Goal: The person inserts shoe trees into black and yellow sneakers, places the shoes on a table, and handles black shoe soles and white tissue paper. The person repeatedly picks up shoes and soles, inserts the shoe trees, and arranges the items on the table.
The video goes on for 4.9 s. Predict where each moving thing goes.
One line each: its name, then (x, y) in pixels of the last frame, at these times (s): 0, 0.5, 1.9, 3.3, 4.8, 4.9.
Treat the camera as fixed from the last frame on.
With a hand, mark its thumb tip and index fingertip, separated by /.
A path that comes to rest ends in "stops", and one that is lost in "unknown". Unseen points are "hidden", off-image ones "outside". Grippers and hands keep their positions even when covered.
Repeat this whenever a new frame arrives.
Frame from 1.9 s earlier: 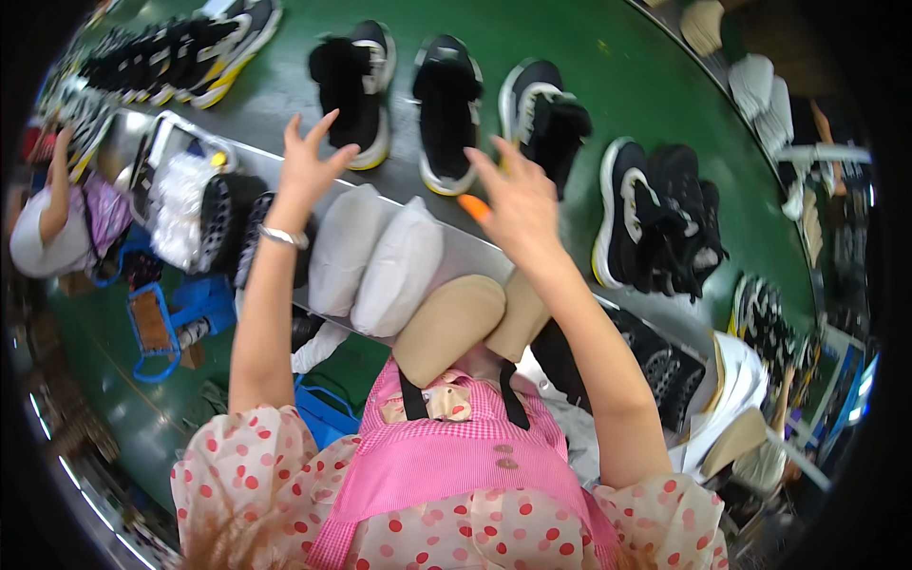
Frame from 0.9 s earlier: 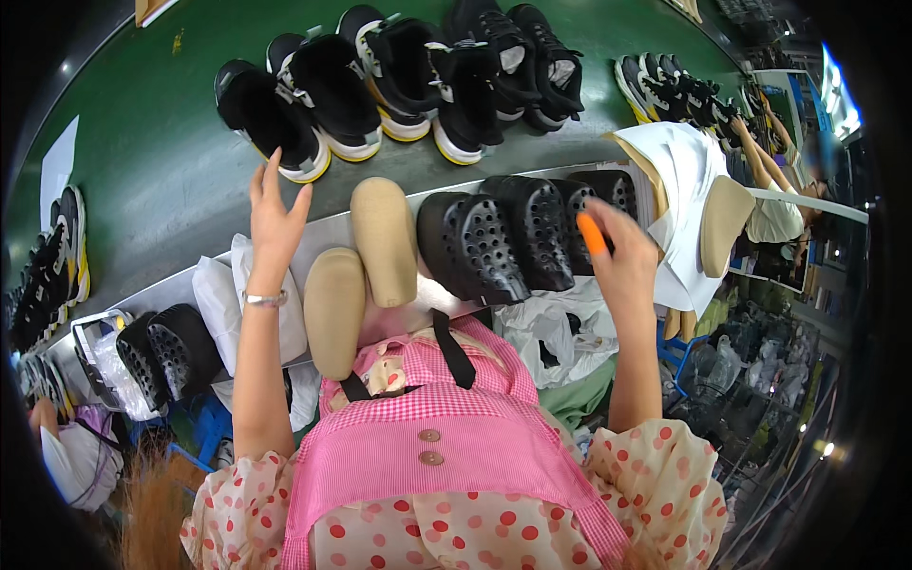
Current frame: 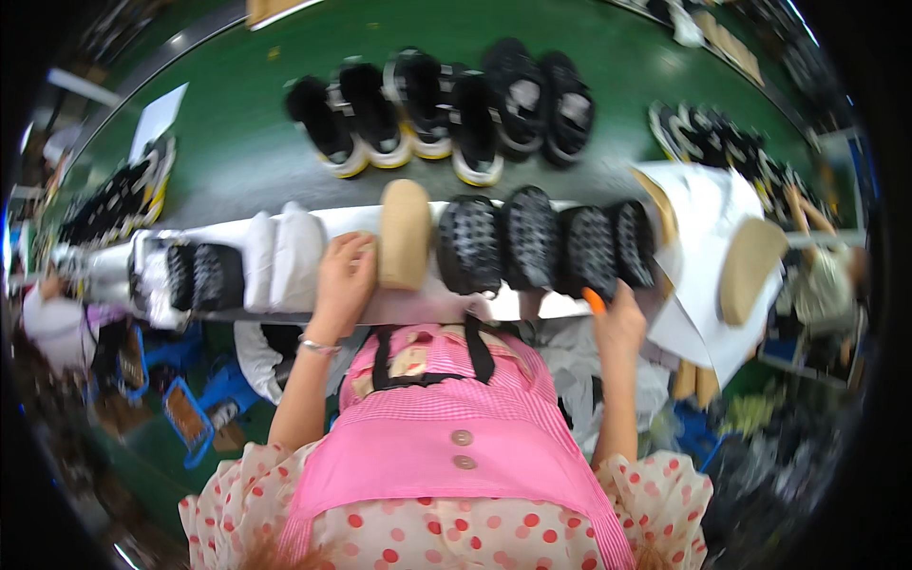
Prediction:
black and yellow sneaker: (325, 125) (325, 125) (296, 128) (256, 139) stops
black and yellow sneaker: (373, 111) (373, 111) (373, 111) (317, 106) (287, 121) (287, 121)
black and yellow sneaker: (423, 103) (423, 103) (423, 103) (423, 103) (359, 110) (356, 112)
black perforated shoe tree: (631, 245) (380, 147) hidden hidden hidden hidden
black perforated shoe tree: hidden (586, 228) (595, 208) (316, 125) hidden hidden
left hand: (368, 254)/(369, 237) (347, 188)/(334, 155) (307, 168)/(298, 146) (351, 174)/(341, 145) (368, 157)/(367, 141) (360, 167)/(358, 142)
right hand: (589, 295)/(617, 283) (402, 161)/(427, 147) (599, 171)/(608, 144) (372, 124)/(381, 116) (627, 289)/(638, 263) (603, 299)/(621, 280)

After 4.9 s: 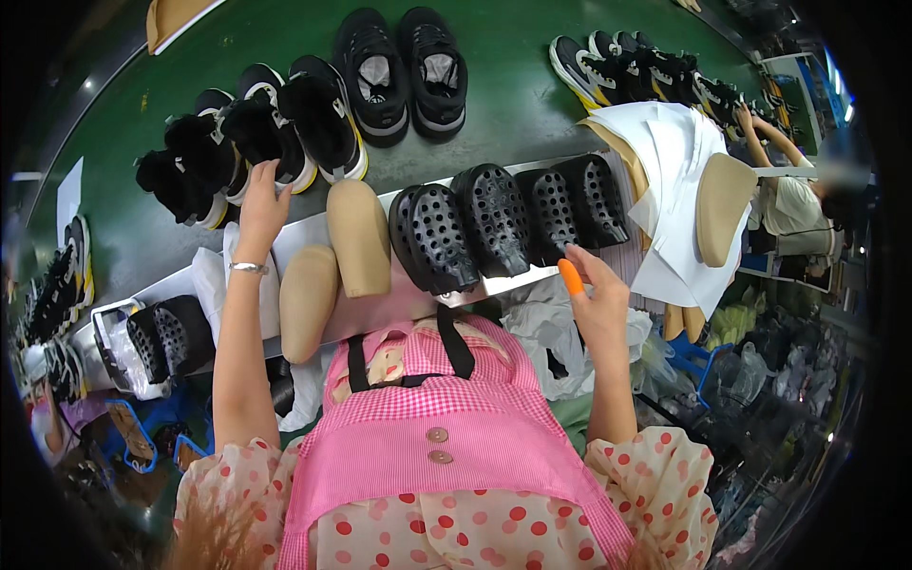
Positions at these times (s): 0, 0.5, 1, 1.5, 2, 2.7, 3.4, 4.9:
black and yellow sneaker: (268, 128) (258, 140) (239, 123) (231, 126) (232, 116) (209, 151) stops
black and yellow sneaker: (323, 118) (323, 118) (323, 118) (323, 118) (323, 118) (323, 118) (269, 124) (244, 124)
black perforated shoe tree: (549, 214) (566, 218) (295, 169) hidden hidden hidden hidden hidden
black perforated shoe tree: (596, 199) (596, 199) (596, 199) (596, 199) (596, 199) (599, 194) (346, 160) hidden
left hand: (287, 184)/(278, 159) (289, 226)/(271, 198) (285, 187)/(275, 165) (298, 175)/(292, 170) (287, 181)/(281, 172) (282, 212)/(272, 185) (296, 188)/(286, 163) (293, 212)/(272, 175)
right hand: (567, 267)/(583, 244) (580, 263)/(602, 241) (329, 175)/(343, 155) (274, 131)/(278, 130) (257, 159)/(256, 148) (609, 237)/(630, 220) (390, 170)/(398, 150) (361, 250)/(354, 230)

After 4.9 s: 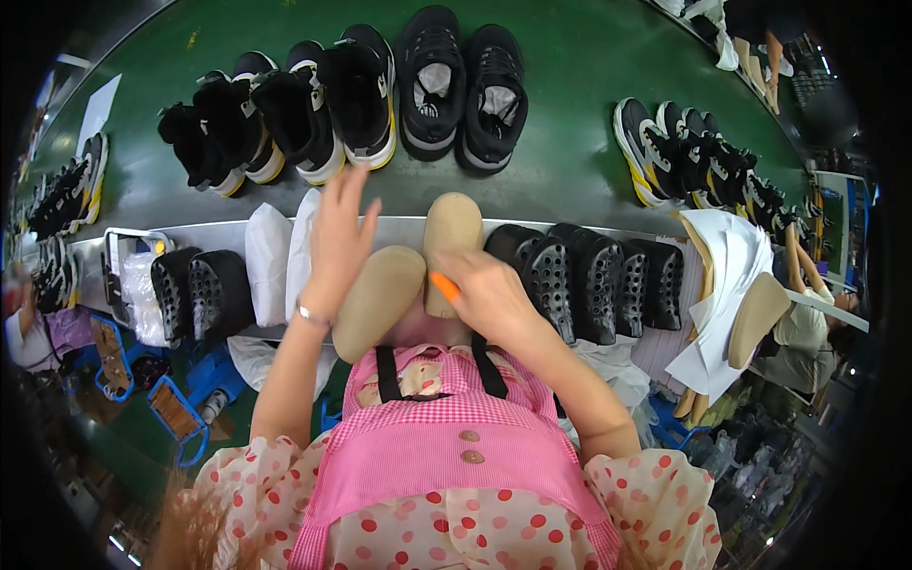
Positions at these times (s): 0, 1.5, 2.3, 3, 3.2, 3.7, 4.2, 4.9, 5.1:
tan cardboard shoe form: (379, 301) (395, 307) (385, 301) (467, 337) (497, 327) (573, 325) (593, 298) (599, 384) (590, 405)
tan cardboard shoe form: (757, 319) (757, 319) (757, 319) (757, 319) (757, 319) (763, 312) (740, 434) outside outside
left hand: (376, 211)/(366, 168) (398, 286)/(367, 248) (365, 244)/(378, 240) (429, 311)/(446, 282) (508, 334)/(506, 290) (593, 327)/(587, 296) (616, 291)/(610, 273) (628, 362)/(623, 366) (622, 388)/(613, 388)
right hand: (443, 276)/(440, 254) (403, 277)/(401, 248) (389, 276)/(388, 250) (552, 319)/(555, 276) (697, 328)/(727, 311) (734, 341)/(760, 340) (712, 455)/(725, 460) outside outside

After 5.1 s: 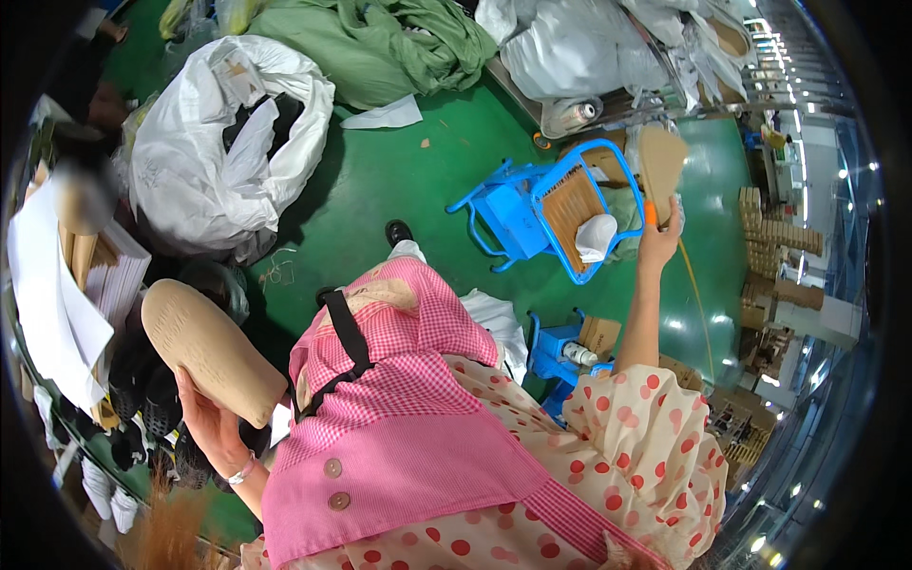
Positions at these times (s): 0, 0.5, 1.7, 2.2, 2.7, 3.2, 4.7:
tan cardboard shoe form: (214, 352) (297, 263) (248, 424) (237, 486) (121, 421) hidden hidden
tan cardboard shoe form: (660, 168) (598, 201) hidden hidden hidden hidden hidden
white tissue paper sheet: (54, 292) (54, 292) (54, 292) (59, 299) (58, 394) (143, 443) (186, 509)
left hand: (178, 375)/(185, 351) (255, 264)/(265, 249) (236, 451)/(229, 418) (241, 512)/(230, 487) (117, 443)/(114, 422) (156, 454)/(152, 453) (209, 541)/(213, 554)
right hand: (647, 204)/(668, 197) (582, 227)/(603, 220) (223, 181)/(211, 176) (63, 305)/(60, 302) unknown

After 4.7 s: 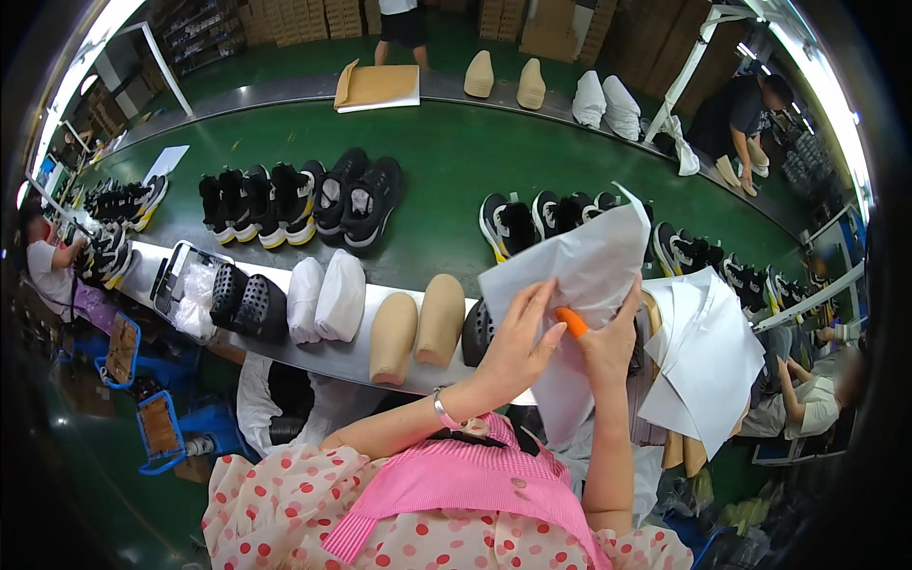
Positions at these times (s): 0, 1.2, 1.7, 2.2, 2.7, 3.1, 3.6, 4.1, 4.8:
white tissue paper sheet: (570, 285) (605, 292) (576, 269) (551, 270) (533, 255) (561, 252) (640, 301) (629, 316) (593, 332)
left hand: (563, 327)/(556, 281) (535, 259)/(589, 269) (517, 216)/(539, 212) (485, 233)/(527, 228) (466, 229)/(513, 220) (513, 305)/(512, 273) (556, 295)/(536, 245) (551, 255)/(547, 226) (545, 259)/(540, 271)
right hand: (560, 312)/(635, 269) (579, 336)/(547, 325) (557, 350)/(562, 313) (558, 313)/(589, 286) (557, 313)/(564, 294) (590, 310)/(564, 288) (669, 327)/(655, 313) (628, 340)/(644, 325) (646, 337)/(645, 319)

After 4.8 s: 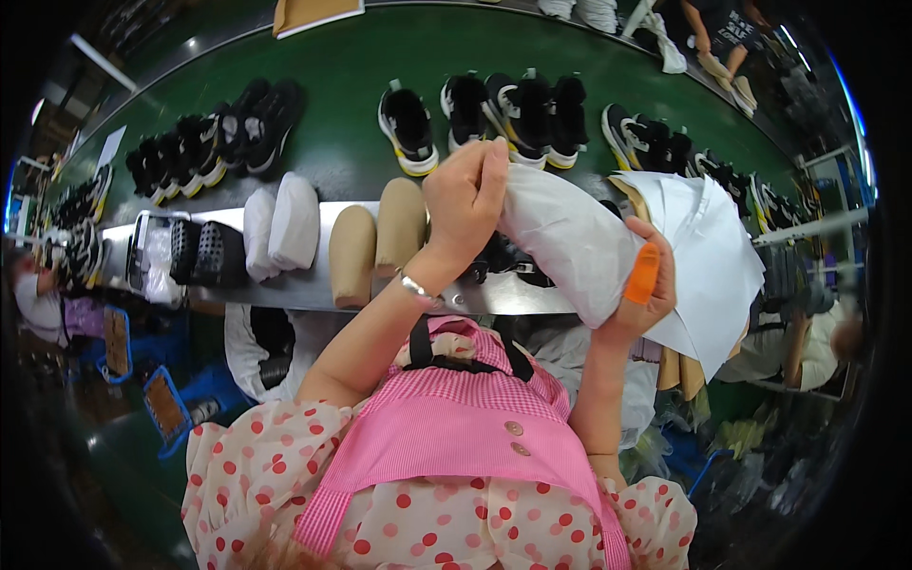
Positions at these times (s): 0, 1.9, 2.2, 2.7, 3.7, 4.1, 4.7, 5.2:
white tissue paper sheet: (563, 239) (655, 277) (630, 272) (616, 271) (608, 249) (612, 240) (633, 218) (508, 224)
left hand: (499, 148)/(497, 164) (565, 233)/(584, 220) (572, 267)/(587, 256) (565, 276)/(583, 241) (570, 299)/(588, 277) (572, 295)/(588, 277) (589, 283)/(589, 243) (491, 229)/(529, 218)
right hand: (638, 244)/(635, 221) (711, 334)/(696, 319) (685, 305)/(676, 295) (665, 294)/(660, 283) (658, 276)/(639, 269) (649, 283)/(637, 259) (663, 265)/(657, 255) (539, 288)/(582, 228)

